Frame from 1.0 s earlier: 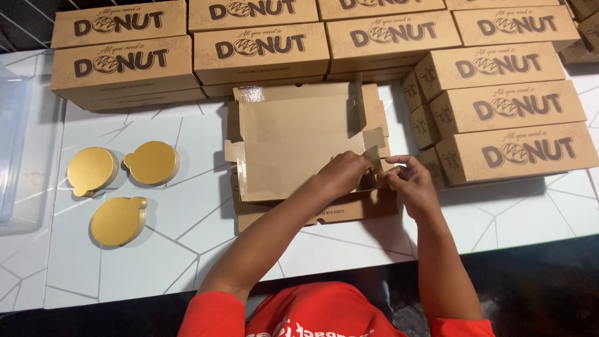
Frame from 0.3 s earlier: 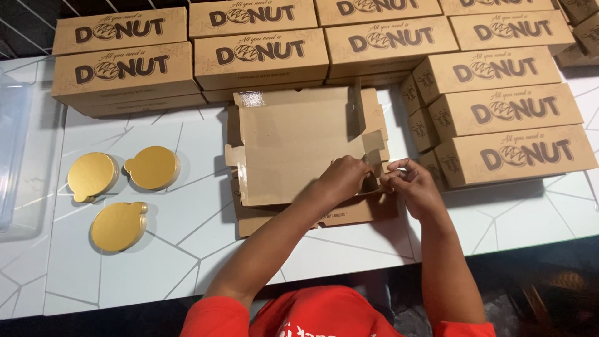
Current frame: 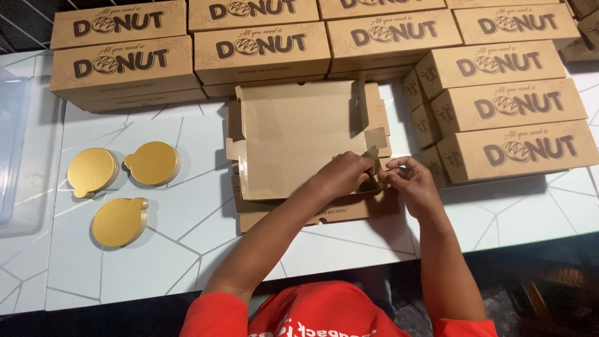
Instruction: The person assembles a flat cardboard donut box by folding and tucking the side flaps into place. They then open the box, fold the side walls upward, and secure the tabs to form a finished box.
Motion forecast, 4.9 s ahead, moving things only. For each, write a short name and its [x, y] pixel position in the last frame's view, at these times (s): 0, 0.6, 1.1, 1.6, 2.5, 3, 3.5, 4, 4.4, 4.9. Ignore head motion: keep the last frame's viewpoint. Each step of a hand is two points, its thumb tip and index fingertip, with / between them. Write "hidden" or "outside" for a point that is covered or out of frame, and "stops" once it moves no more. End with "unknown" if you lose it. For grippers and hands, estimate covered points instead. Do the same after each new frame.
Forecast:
left hand: [367, 176]/[368, 175] [368, 177]/[367, 179] [369, 177]/[374, 176] [373, 175]/[373, 176] [374, 179]/[376, 174] [371, 174]/[380, 168] [370, 173]/[378, 175] [359, 175]/[369, 156] [281, 198]/[248, 165] [266, 198]/[259, 183]
right hand: [383, 180]/[388, 165] [383, 180]/[387, 164] [382, 183]/[384, 166] [383, 182]/[385, 164] [378, 185]/[386, 171] [377, 194]/[379, 179] [376, 191]/[370, 183] [378, 197]/[380, 193] [372, 191]/[376, 190] [368, 192]/[376, 190]

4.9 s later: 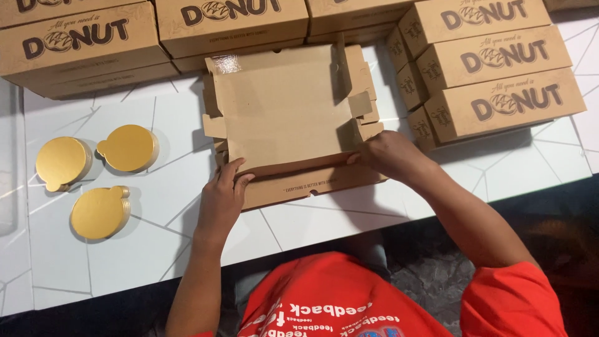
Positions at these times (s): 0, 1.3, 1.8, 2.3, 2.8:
left hand: [252, 173]/[243, 159] [214, 147]/[202, 139] [218, 123]/[196, 118] [226, 105]/[215, 103] [218, 124]/[213, 107]
right hand: [356, 159]/[364, 156] [373, 125]/[372, 100] [359, 100]/[369, 85] [351, 86]/[353, 89] [354, 102]/[354, 88]

